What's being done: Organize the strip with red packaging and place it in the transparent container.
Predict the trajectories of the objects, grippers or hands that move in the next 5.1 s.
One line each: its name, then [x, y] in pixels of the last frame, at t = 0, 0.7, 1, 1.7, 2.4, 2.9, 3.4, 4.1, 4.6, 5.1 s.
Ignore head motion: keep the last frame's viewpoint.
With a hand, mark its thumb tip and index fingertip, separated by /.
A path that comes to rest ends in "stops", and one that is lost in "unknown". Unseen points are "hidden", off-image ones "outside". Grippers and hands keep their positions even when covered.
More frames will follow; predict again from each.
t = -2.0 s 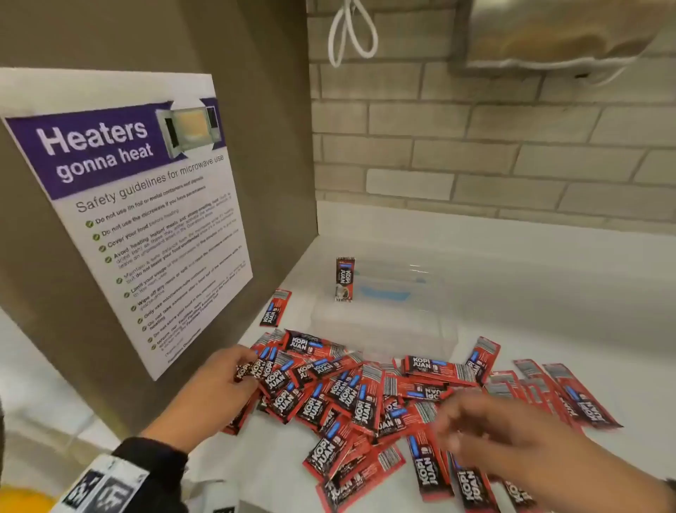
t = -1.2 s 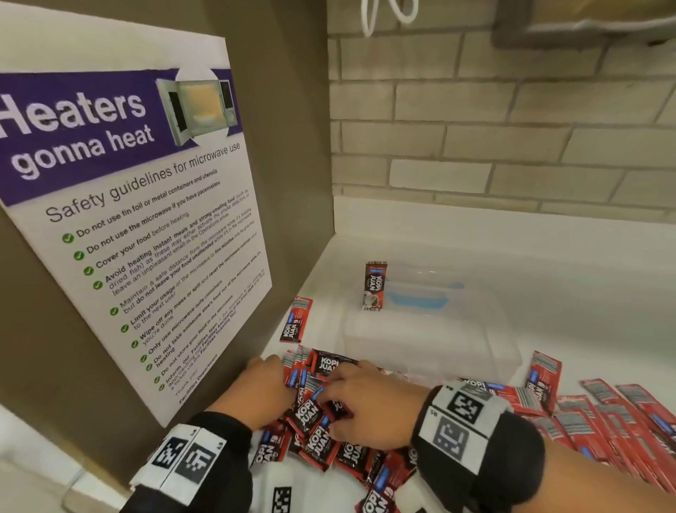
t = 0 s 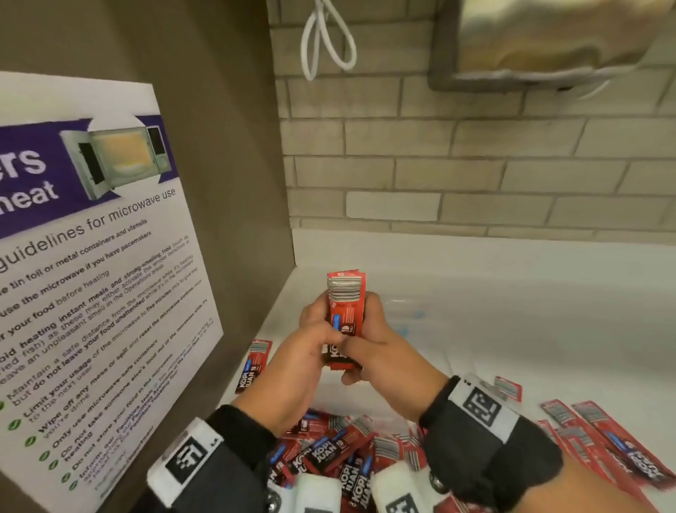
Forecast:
bunch of red coffee sachets: [345, 319] [409, 305] [439, 331] [443, 335] stops
left hand: [339, 333]/[358, 283] [409, 302]/[416, 263] [427, 337]/[417, 304] [435, 365]/[448, 355] [432, 364]/[444, 352] [433, 367]/[448, 355] [433, 363]/[445, 354] [427, 360]/[438, 348] [428, 362]/[445, 350] [432, 366]/[446, 354]
right hand: [335, 333]/[332, 297] [408, 287]/[384, 270] [437, 315]/[426, 306] [442, 324]/[425, 317] [437, 330]/[413, 308] [440, 327]/[418, 303] [439, 328]/[416, 303] [440, 328]/[413, 308] [442, 313]/[418, 307] [439, 319]/[419, 319]

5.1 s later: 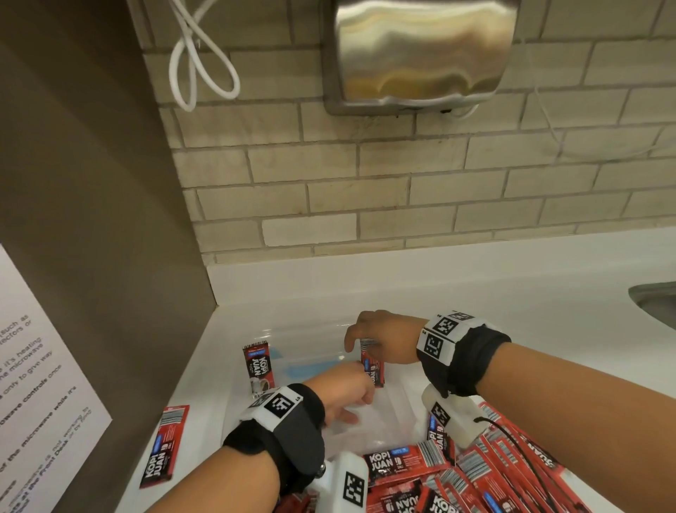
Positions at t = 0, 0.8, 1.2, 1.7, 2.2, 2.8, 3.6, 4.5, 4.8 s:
bunch of red coffee sachets: [373, 363] [373, 365] [373, 362] [357, 376] stops
bunch of red coffee sachets: hidden hidden hidden outside outside outside outside outside [165, 464]
left hand: [366, 398]/[379, 380] [365, 402]/[379, 383] [363, 402]/[376, 381] [273, 384]/[290, 368] outside outside outside/[190, 482] outside/[104, 499] [190, 472]/[165, 436]
right hand: [366, 347]/[347, 349] [370, 343]/[355, 350] [370, 353]/[343, 333] [341, 338]/[319, 296] outside outside outside outside [176, 441]/[198, 416]

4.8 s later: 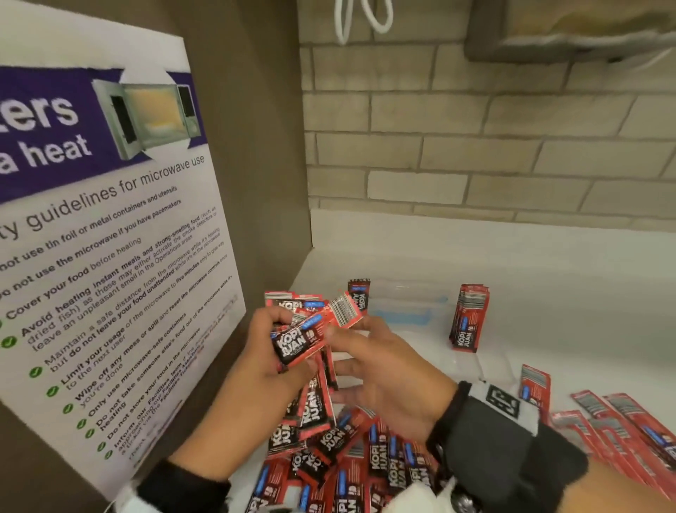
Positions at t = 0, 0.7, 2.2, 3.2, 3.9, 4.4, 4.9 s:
bunch of red coffee sachets: [308, 344] [321, 344] [368, 309] [386, 273] [473, 342] [474, 336] [479, 336]
left hand: [316, 361]/[305, 325] [314, 371]/[303, 311] [361, 393]/[355, 307] [381, 323]/[392, 272] [461, 366]/[472, 351] [468, 352]/[474, 344] [464, 354]/[459, 334]
right hand: [317, 329]/[325, 319] [357, 318]/[356, 301] [347, 324]/[346, 279] [396, 277]/[402, 192] [471, 328]/[452, 322] [479, 325]/[449, 286] [470, 348]/[477, 306]

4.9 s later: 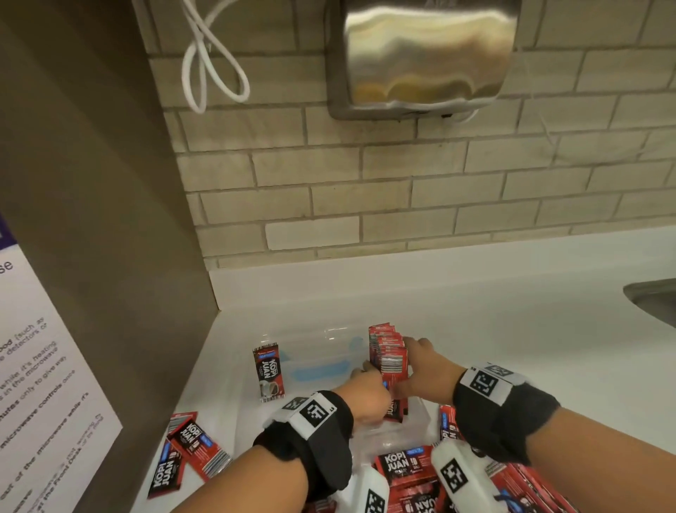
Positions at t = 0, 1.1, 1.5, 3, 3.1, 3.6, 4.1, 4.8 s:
bunch of red coffee sachets: hidden hidden hidden outside outside outside [204, 486] [277, 355]
left hand: [385, 397]/[378, 374] [379, 400]/[377, 375] [288, 378]/[308, 337] outside outside outside [213, 477]/[220, 412] [304, 436]/[288, 353]
right hand: [386, 392]/[387, 344] [385, 401]/[397, 339] [400, 366]/[415, 306] outside outside outside outside/[171, 466] [265, 362]/[252, 335]

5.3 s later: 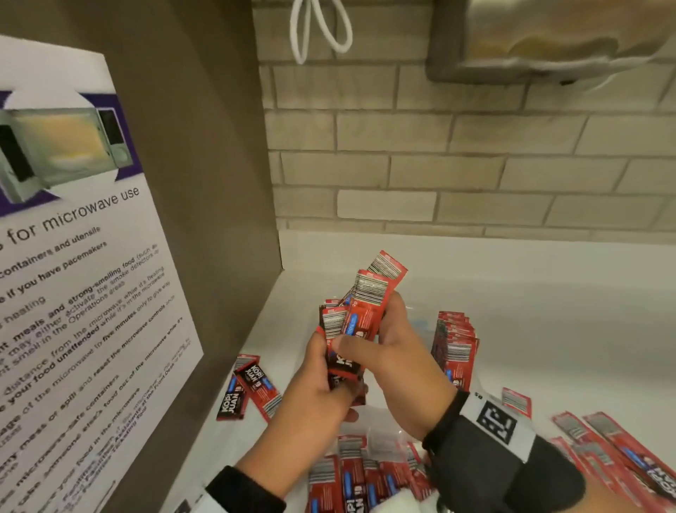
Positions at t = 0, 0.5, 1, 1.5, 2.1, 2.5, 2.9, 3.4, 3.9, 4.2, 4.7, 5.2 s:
bunch of red coffee sachets: [356, 323] [364, 335] [359, 329] [368, 345] [440, 358] [456, 387] [464, 381] [456, 369] [460, 375] [460, 364] [458, 366] [470, 387]
left hand: [358, 376]/[352, 320] [357, 388]/[357, 336] [378, 379]/[376, 312] [375, 378]/[388, 335] [445, 368]/[450, 338] [438, 400]/[444, 391] [449, 402]/[457, 397] [444, 396]/[452, 377] [446, 385]/[454, 355] [446, 383]/[450, 344] [440, 377]/[438, 353] [350, 345]/[377, 323]
right hand: [333, 342]/[346, 295] [349, 333]/[355, 291] [351, 363]/[333, 317] [361, 340]/[352, 276] [448, 347]/[429, 338] [455, 368]/[431, 362] [466, 380]/[443, 319] [450, 404]/[454, 331] [449, 382]/[453, 329] [446, 393]/[455, 334] [453, 392]/[473, 344] [499, 345]/[519, 304]

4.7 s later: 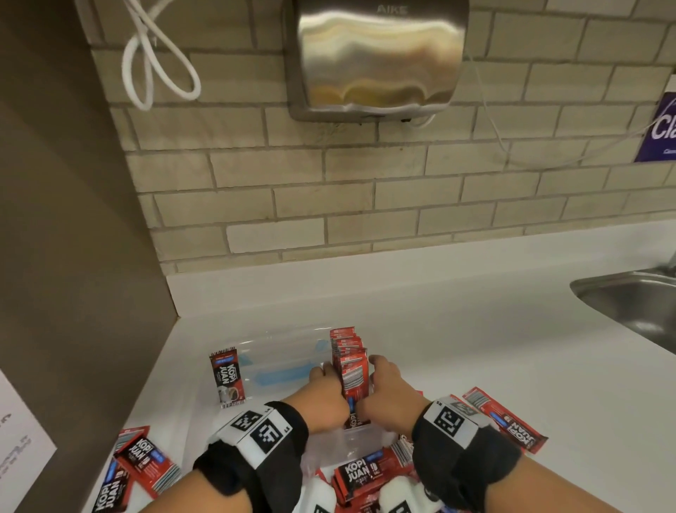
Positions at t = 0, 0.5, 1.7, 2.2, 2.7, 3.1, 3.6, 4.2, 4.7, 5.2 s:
bunch of red coffee sachets: [354, 381] [348, 403] stops
bunch of red coffee sachets: hidden outside outside [222, 470] [272, 382] [284, 379] [331, 378] [351, 397] [358, 396] [357, 395]
left hand: [340, 395]/[339, 371] [239, 390]/[265, 360] outside outside/[238, 424] [280, 432]/[292, 396] [298, 418]/[311, 385] [339, 391]/[338, 356] [337, 405]/[341, 417] [355, 414]/[346, 420] [337, 401]/[337, 408]
right hand: [353, 406]/[368, 354] [373, 355]/[383, 314] outside [203, 497]/[194, 458] [264, 411]/[283, 341] [289, 362]/[277, 333] [345, 364]/[318, 360] [366, 394]/[333, 383] [353, 410]/[368, 347] [352, 408]/[368, 351]

